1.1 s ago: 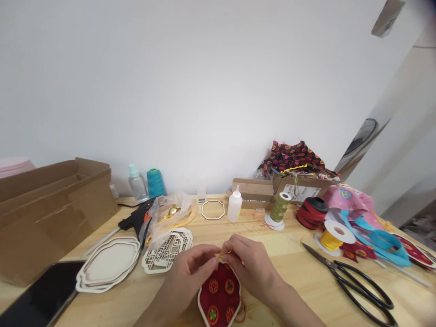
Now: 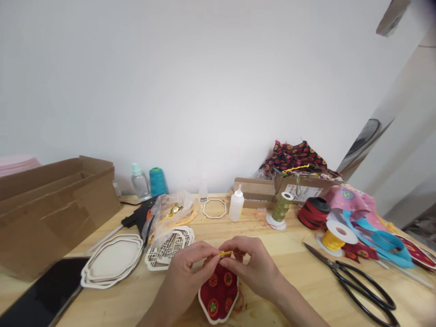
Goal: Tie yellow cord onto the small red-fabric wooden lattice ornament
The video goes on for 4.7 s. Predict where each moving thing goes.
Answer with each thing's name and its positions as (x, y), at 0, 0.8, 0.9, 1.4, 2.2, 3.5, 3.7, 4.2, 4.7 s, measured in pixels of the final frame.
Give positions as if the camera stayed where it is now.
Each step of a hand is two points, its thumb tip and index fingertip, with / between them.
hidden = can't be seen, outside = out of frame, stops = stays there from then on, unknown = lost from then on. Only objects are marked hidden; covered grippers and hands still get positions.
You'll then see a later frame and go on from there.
short yellow cord: (224, 253) (221, 254) (222, 255) (220, 256) (222, 261) (222, 257) (227, 262) (218, 251) (224, 250)
left hand: (220, 257)/(228, 258) (220, 258)/(230, 255) (220, 259)/(230, 256) (223, 260)/(229, 254) (222, 254)/(224, 273) (220, 255)/(221, 268) (225, 267)/(227, 279) (215, 248)/(216, 264) (220, 253)/(224, 265)
right hand: (222, 259)/(219, 253) (225, 253)/(222, 259) (227, 254)/(224, 260) (228, 255)/(226, 263) (227, 259)/(225, 268) (227, 254)/(224, 258) (228, 252)/(226, 256) (232, 256)/(228, 259) (228, 255)/(224, 258)

